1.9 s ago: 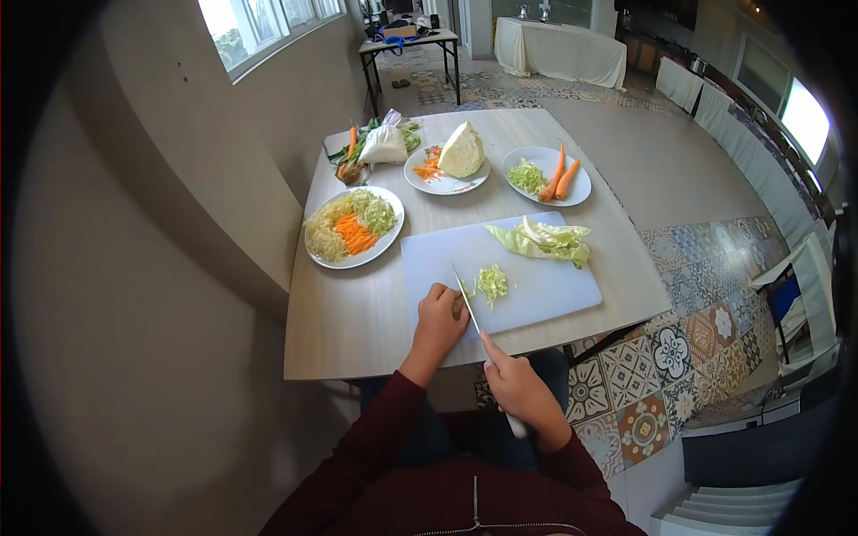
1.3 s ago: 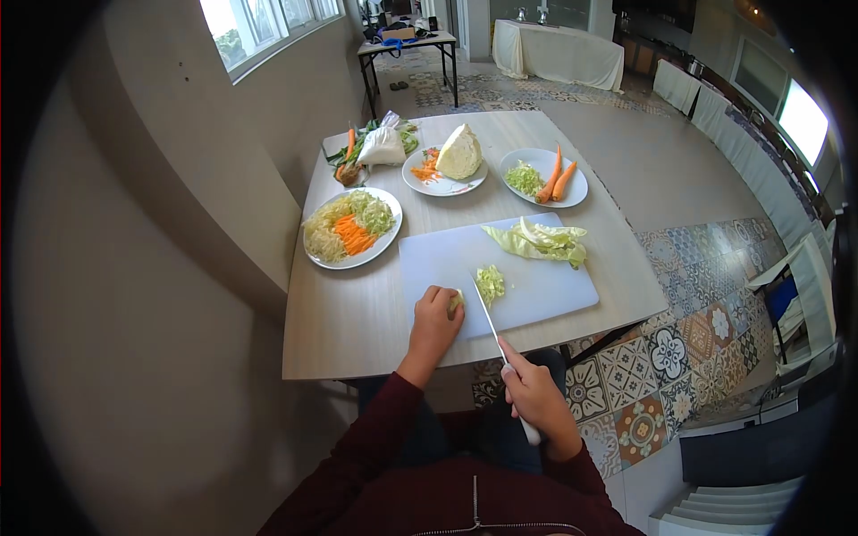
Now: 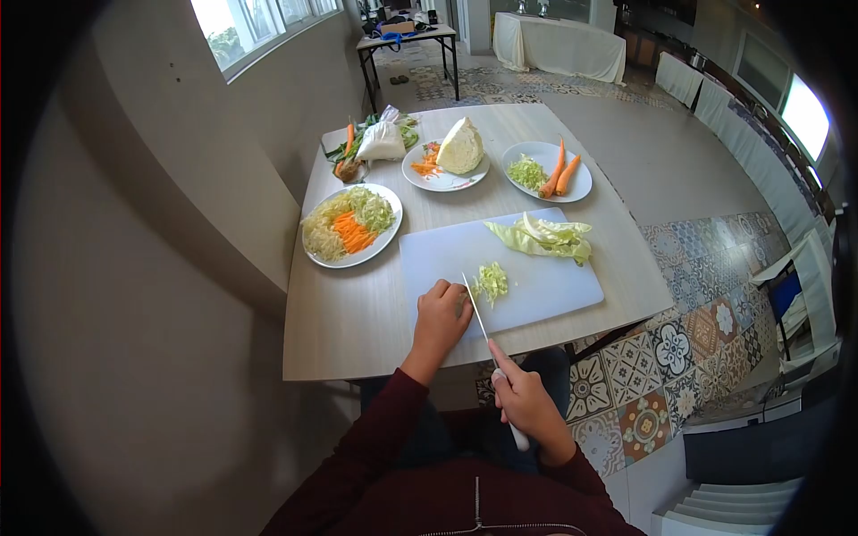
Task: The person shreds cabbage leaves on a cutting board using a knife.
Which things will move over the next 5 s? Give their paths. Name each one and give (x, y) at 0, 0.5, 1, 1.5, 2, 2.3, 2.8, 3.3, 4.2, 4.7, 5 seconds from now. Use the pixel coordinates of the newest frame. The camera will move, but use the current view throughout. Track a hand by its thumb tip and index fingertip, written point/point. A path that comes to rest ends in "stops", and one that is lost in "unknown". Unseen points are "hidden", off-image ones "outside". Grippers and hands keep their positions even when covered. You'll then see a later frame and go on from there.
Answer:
white-handled kitchen knife: (493, 358) (498, 369) (484, 332) (496, 362) (512, 372) (511, 366) (504, 357) (498, 363) (489, 345) (494, 361) (500, 372)
right hand: (496, 376)/(491, 345) (497, 387)/(495, 352) (484, 351)/(484, 321) (497, 379)/(495, 346) (519, 389)/(511, 359) (517, 380)/(510, 350) (510, 377)/(502, 347) (502, 384)/(495, 351) (492, 362)/(487, 331) (495, 379)/(491, 346) (503, 392)/(499, 359)

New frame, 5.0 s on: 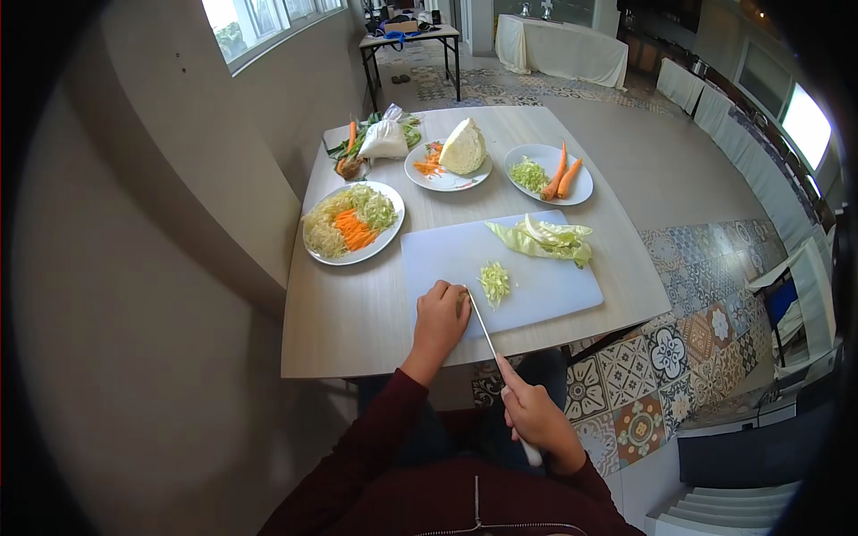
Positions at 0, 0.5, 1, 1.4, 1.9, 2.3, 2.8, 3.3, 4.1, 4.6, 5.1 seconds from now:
white-handled kitchen knife: (501, 371) (493, 348) (504, 352) (516, 360) (516, 364) (523, 357) (509, 364) (500, 364) (510, 363) (500, 366) (499, 365)
left hand: (467, 301)/(464, 293) (467, 302)/(463, 293) (469, 306)/(467, 292) (468, 302)/(471, 283) (467, 303)/(481, 287) (466, 301)/(465, 289) (463, 305)/(459, 299) (461, 308)/(456, 298) (458, 304)/(459, 295) stops
right hand: (504, 392)/(499, 359) (498, 364)/(491, 336) (507, 373)/(504, 342) (521, 388)/(517, 356) (516, 394)/(510, 361) (527, 387)/(526, 353) (513, 386)/(510, 357) (505, 390)/(501, 360) (514, 386)/(512, 357) (503, 385)/(500, 358) (504, 384)/(499, 358)

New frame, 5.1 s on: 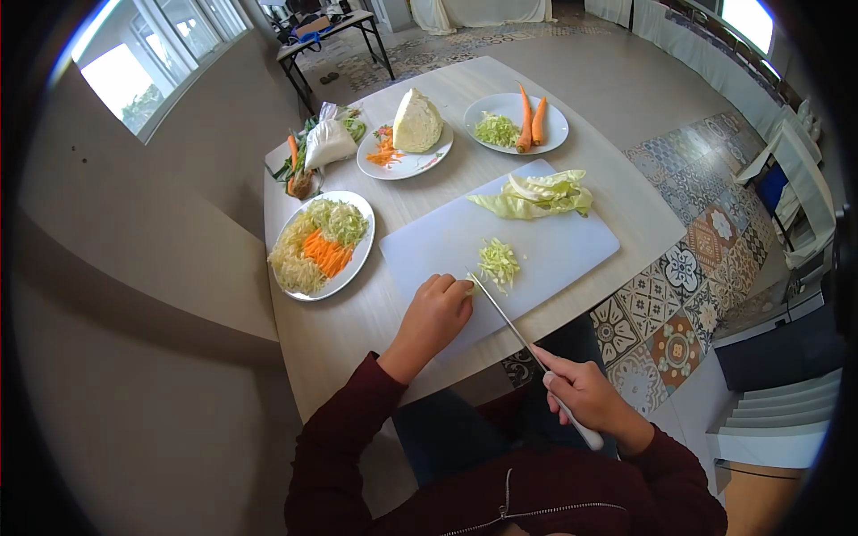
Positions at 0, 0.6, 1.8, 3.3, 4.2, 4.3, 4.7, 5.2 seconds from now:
white-handled kitchen knife: (535, 358) (537, 361) (546, 370) (531, 363) (531, 360) (524, 350) (507, 329) (537, 372)
right hand: (547, 378)/(532, 348) (553, 385)/(537, 355) (558, 389)/(548, 360) (544, 387)/(531, 355) (543, 382)/(528, 349) (536, 372)/(521, 341) (516, 345)/(505, 317) (549, 395)/(536, 362)

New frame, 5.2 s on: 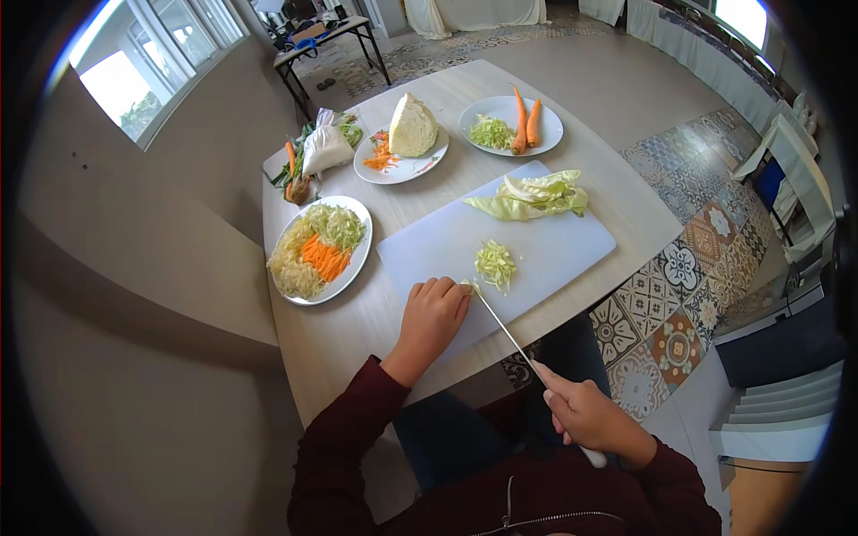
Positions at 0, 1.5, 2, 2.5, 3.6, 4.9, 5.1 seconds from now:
white-handled kitchen knife: (535, 371) (528, 368) (520, 361) (508, 343) (537, 360) (529, 352) (528, 352)
right hand: (548, 393)/(534, 361) (541, 389)/(526, 359) (529, 381)/(519, 351) (516, 361)/(506, 332) (549, 379)/(537, 351) stops

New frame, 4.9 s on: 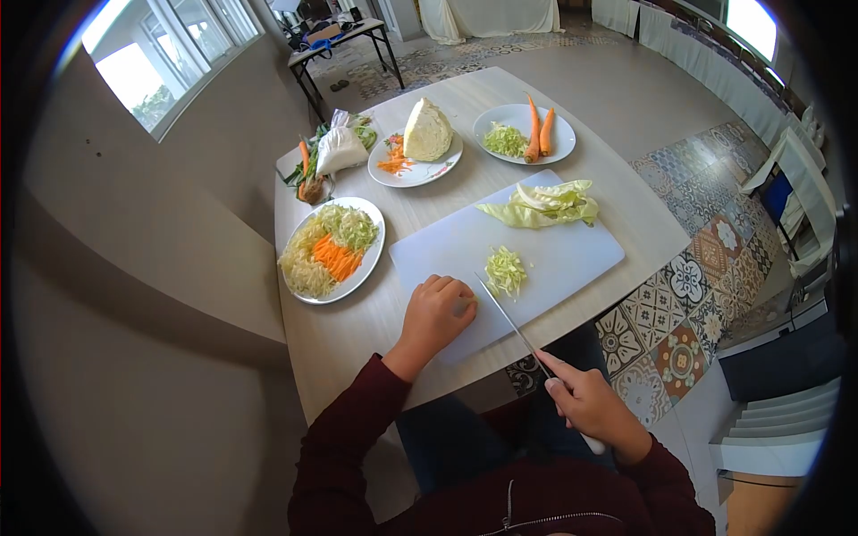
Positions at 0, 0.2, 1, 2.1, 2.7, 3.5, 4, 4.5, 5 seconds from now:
white-handled kitchen knife: (536, 358) (536, 358) (540, 358) (542, 360) (533, 368) (515, 341) (538, 375) (553, 377) (534, 377)
right hand: (549, 385)/(541, 355) (549, 385)/(541, 354) (552, 383)/(540, 351) (552, 384)/(538, 354) (544, 390)/(531, 359) (522, 357)/(511, 329) (547, 392)/(539, 362) (561, 394)/(549, 366) (544, 395)/(531, 367)

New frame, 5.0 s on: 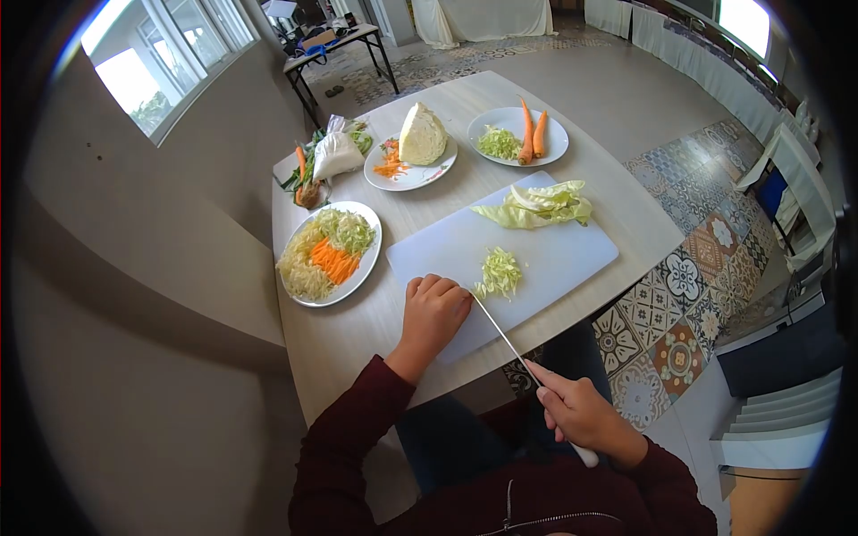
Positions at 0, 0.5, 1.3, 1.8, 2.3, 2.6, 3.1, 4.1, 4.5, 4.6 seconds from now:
white-handled kitchen knife: (531, 374) (514, 357) (530, 329) (545, 357) (550, 305) (553, 306) (562, 306) (569, 321) stops
small pile of shredded cabbage: (500, 271) (500, 271) (500, 271) (500, 271) (515, 252) stops
pale triangular cabbage leaf piece: hidden hidden (528, 198) (528, 198) (528, 198) (528, 198) (526, 195) (447, 282) (464, 281) (458, 276)
left hand: (466, 301)/(465, 298) (466, 301)/(465, 298) (473, 300)/(477, 293) (437, 270)/(438, 274) (438, 271)/(440, 273) (482, 225)/(476, 215) (523, 185)/(511, 179) (454, 248)/(451, 238) (467, 259)/(462, 252) (456, 249)/(453, 243)
right hand: (541, 391)/(528, 364) (519, 375)/(511, 342) (544, 354)/(532, 327) (569, 390)/(554, 362) (567, 336)/(557, 309) (570, 335)/(560, 309) (575, 332)/(563, 308) (575, 333)/(562, 311) (584, 334)/(572, 311) (583, 336)/(571, 311)

